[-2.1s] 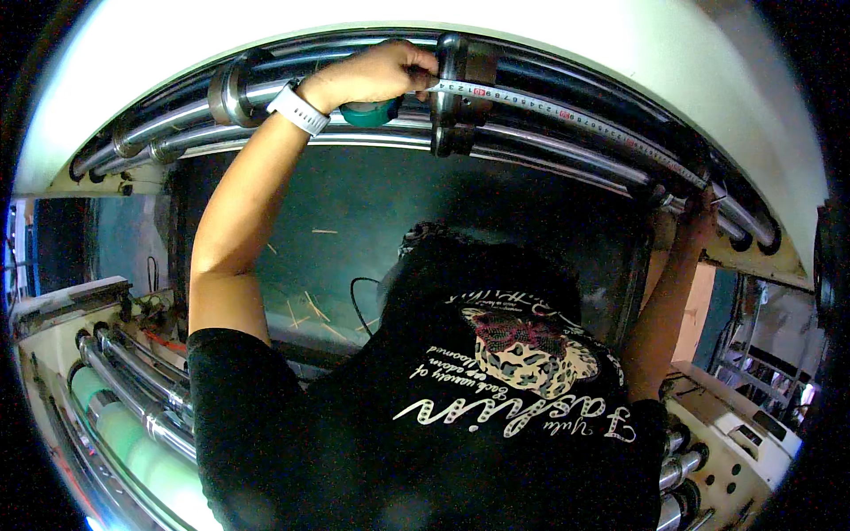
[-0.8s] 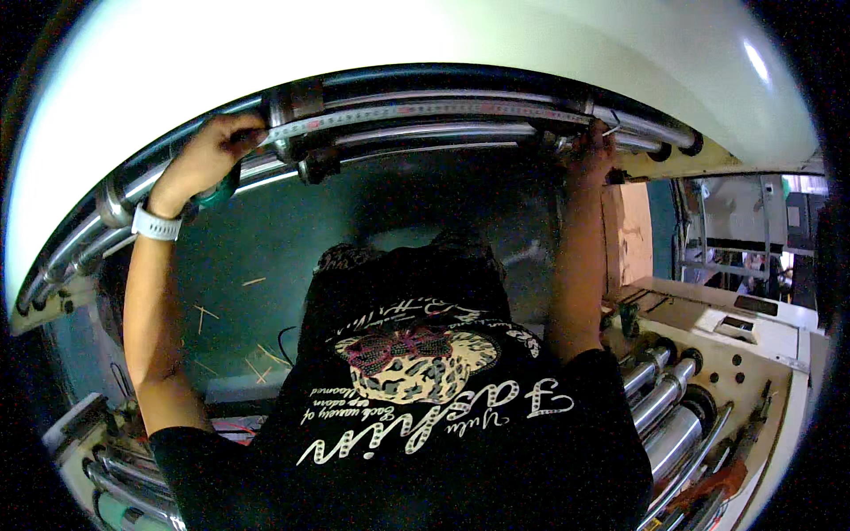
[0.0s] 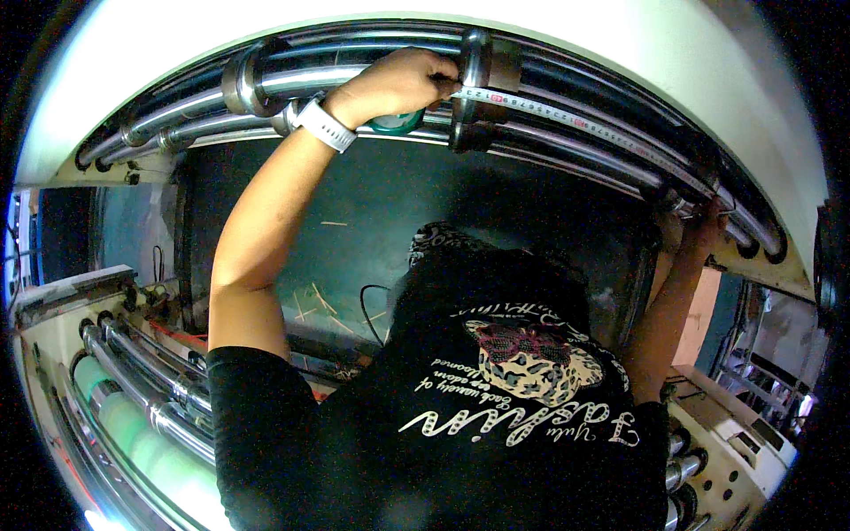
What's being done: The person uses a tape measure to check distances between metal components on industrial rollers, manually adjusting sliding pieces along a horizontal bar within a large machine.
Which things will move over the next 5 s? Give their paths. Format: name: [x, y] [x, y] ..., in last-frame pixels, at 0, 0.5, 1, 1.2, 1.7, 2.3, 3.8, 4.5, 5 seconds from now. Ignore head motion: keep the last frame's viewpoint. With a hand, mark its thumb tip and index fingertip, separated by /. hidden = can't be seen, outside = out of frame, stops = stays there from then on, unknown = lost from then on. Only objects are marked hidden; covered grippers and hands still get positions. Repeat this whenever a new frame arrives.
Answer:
left hand: [454, 90]/[451, 93] [457, 89]/[457, 87] [440, 83]/[434, 86] [438, 84]/[434, 89] [440, 85]/[434, 88] [452, 91]/[452, 85] [459, 88]/[451, 94] [460, 93]/[461, 91] [462, 90]/[452, 94]
right hand: [716, 198]/[711, 198] [717, 196]/[711, 196] [691, 195]/[675, 186] [693, 197]/[678, 188] [689, 201]/[678, 203] [711, 205]/[710, 201] [719, 204]/[715, 194] [721, 205]/[717, 195] [721, 210]/[719, 205]

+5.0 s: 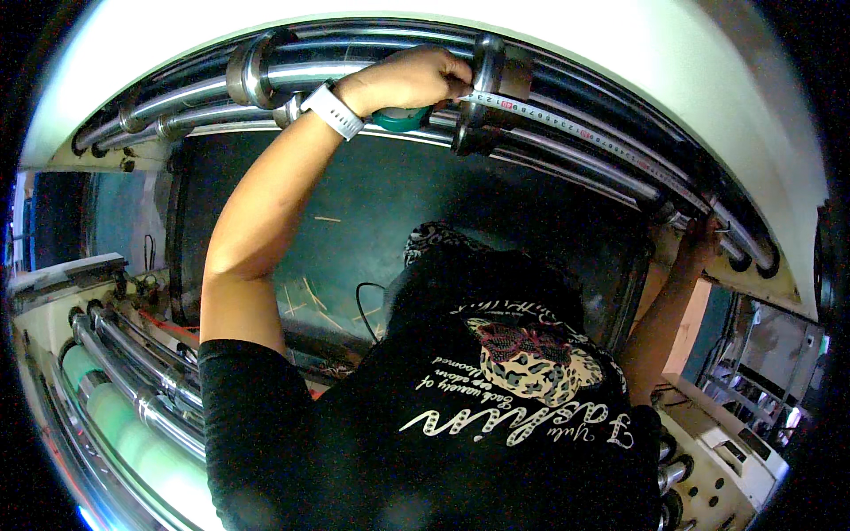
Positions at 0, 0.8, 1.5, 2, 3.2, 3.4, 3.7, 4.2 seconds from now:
green tape measure: [401, 118] [401, 115] [398, 110] [403, 112] [396, 116] [383, 120] stops
left hand: [471, 94]/[459, 98] [470, 95]/[466, 96] [470, 93]/[464, 94] [475, 93]/[464, 94] [459, 97]/[461, 97] [448, 92]/[441, 97] stops
right hand: [715, 223]/[714, 218] [715, 223]/[713, 229] [696, 212]/[703, 211] [715, 217]/[709, 216] [709, 223]/[700, 214] [699, 215]/[686, 207] [696, 214]/[677, 198] [694, 214]/[674, 199]

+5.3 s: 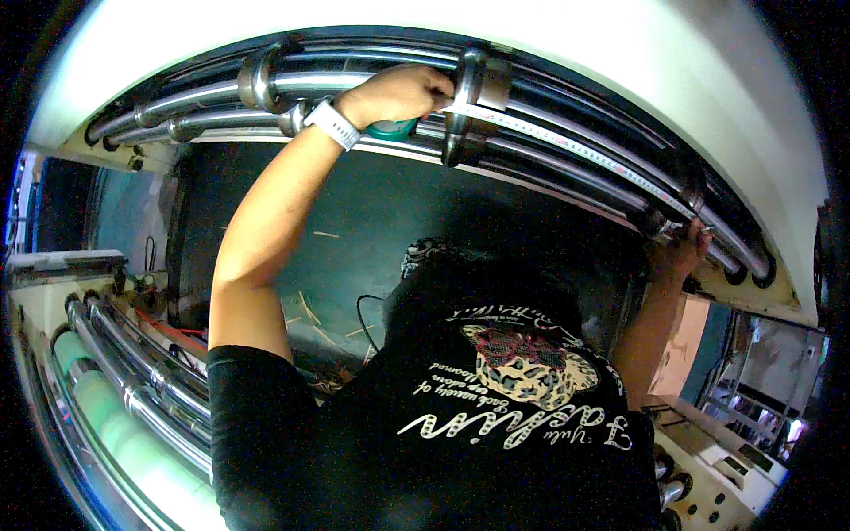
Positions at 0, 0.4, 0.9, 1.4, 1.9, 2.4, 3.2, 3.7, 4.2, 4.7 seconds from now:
green tape measure: [392, 129] [407, 129] [405, 134] [383, 139] [380, 153] [409, 145] [433, 132] [441, 120] [406, 145] [364, 261]
metal hex key: [707, 231] [710, 236] hidden hidden hidden hidden hidden hidden hidden [672, 214]
left hand: [451, 104]/[442, 108] [451, 107]/[457, 108] [456, 109]/[457, 109] [412, 117]/[418, 111] [431, 119]/[431, 104] [438, 99]/[447, 93] [475, 84]/[472, 83] [462, 94]/[460, 87] [447, 115]/[445, 108] [397, 233]/[382, 234]
right hand: [689, 225]/[688, 220] [701, 227]/[701, 232] [699, 228]/[700, 233] [674, 219]/[677, 228] [685, 241]/[688, 233] [693, 250]/[704, 240] [705, 234]/[713, 224] [701, 223]/[712, 212] [685, 223]/[688, 226] [664, 225]/[665, 218]

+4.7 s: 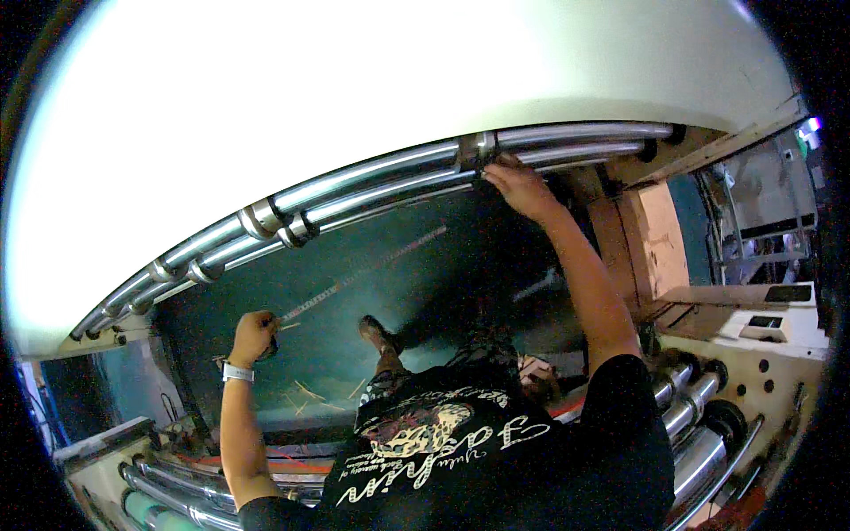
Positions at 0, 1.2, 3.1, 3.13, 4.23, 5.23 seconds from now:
green tape measure: [267, 348] [303, 381] [285, 351] [284, 351] [285, 352] [285, 367]
metal hex key: [494, 162] [470, 181] [468, 193] [469, 191] [483, 223] [459, 207]
left hand: [277, 320]/[271, 324] [308, 357]/[307, 362] [307, 333]/[301, 340] [306, 332]/[301, 339] [300, 335]/[297, 342] [302, 348]/[299, 353]
right hand: [490, 178]/[490, 170] [477, 177]/[449, 200] [491, 190]/[482, 188] [491, 189]/[482, 187] [475, 228]/[470, 241] [487, 187]/[479, 188]

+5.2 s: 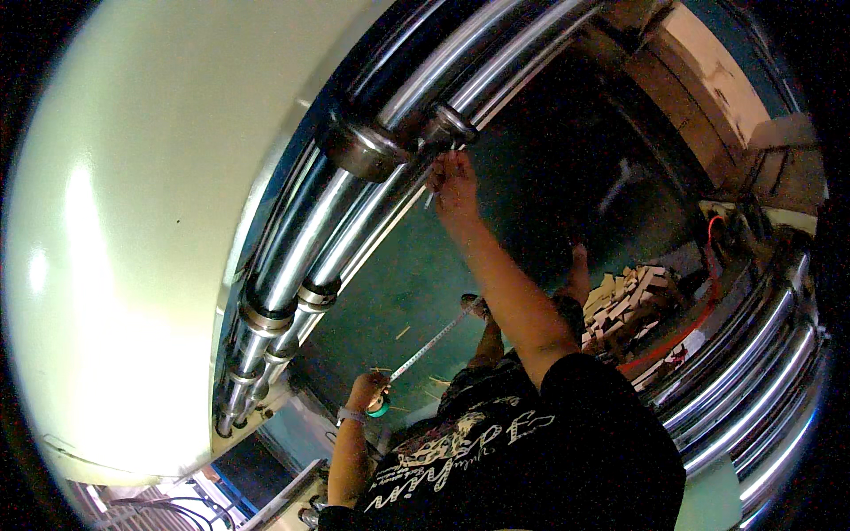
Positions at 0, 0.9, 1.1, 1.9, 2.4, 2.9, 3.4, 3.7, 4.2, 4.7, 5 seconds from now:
green tape measure: [379, 402] [378, 394] [379, 392] [440, 374] [428, 383] [404, 379] [393, 377] [377, 385] [317, 367] [326, 319] [328, 318]
metal hex key: [433, 194] [442, 177] [452, 157] [484, 105] [484, 123] [455, 136] [463, 126] [461, 125] [470, 119] [477, 93] [454, 112]
steel roller collar: [449, 127] [446, 130] [450, 131] [444, 135] [446, 129] [425, 148] [424, 144] [424, 148] stops
left hand: [386, 381]/[387, 384] [386, 367]/[390, 371] [389, 368]/[391, 371] [444, 354]/[440, 355] [424, 362]/[426, 367] [398, 356]/[400, 359] [385, 355]/[388, 359] [370, 364]/[373, 366] [314, 339]/[314, 341] [311, 304]/[310, 300] [310, 305]/[310, 296]
right hand: [451, 151]/[442, 158] [449, 155]/[439, 165] [457, 159]/[448, 176] [484, 120]/[494, 123] [467, 133]/[459, 139] [448, 145]/[439, 152] [448, 144]/[437, 151] [448, 144]/[441, 152] [443, 129]/[443, 136] [458, 104]/[463, 109] [442, 113]/[456, 117]

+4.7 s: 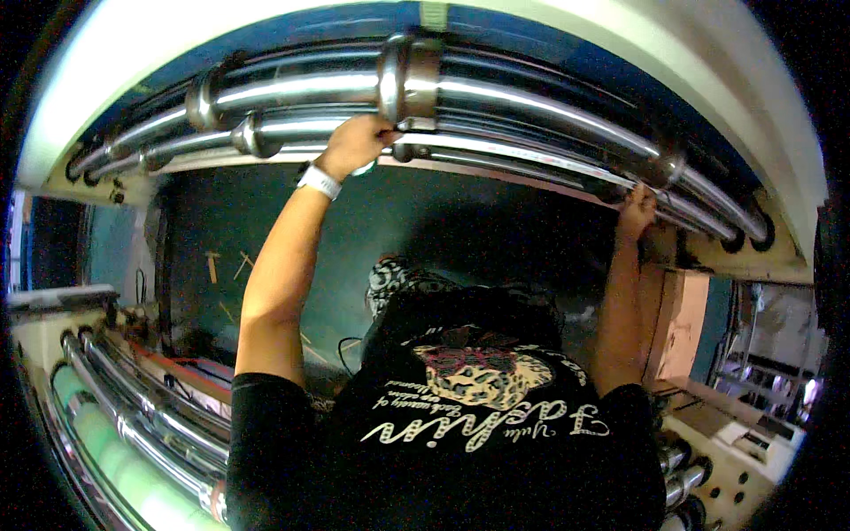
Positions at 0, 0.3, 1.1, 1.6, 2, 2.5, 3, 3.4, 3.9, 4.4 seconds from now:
green tape measure: [364, 166] [358, 168] [366, 161] [364, 159] [364, 155] [364, 157] [376, 159] [380, 166] [386, 166] [385, 160]

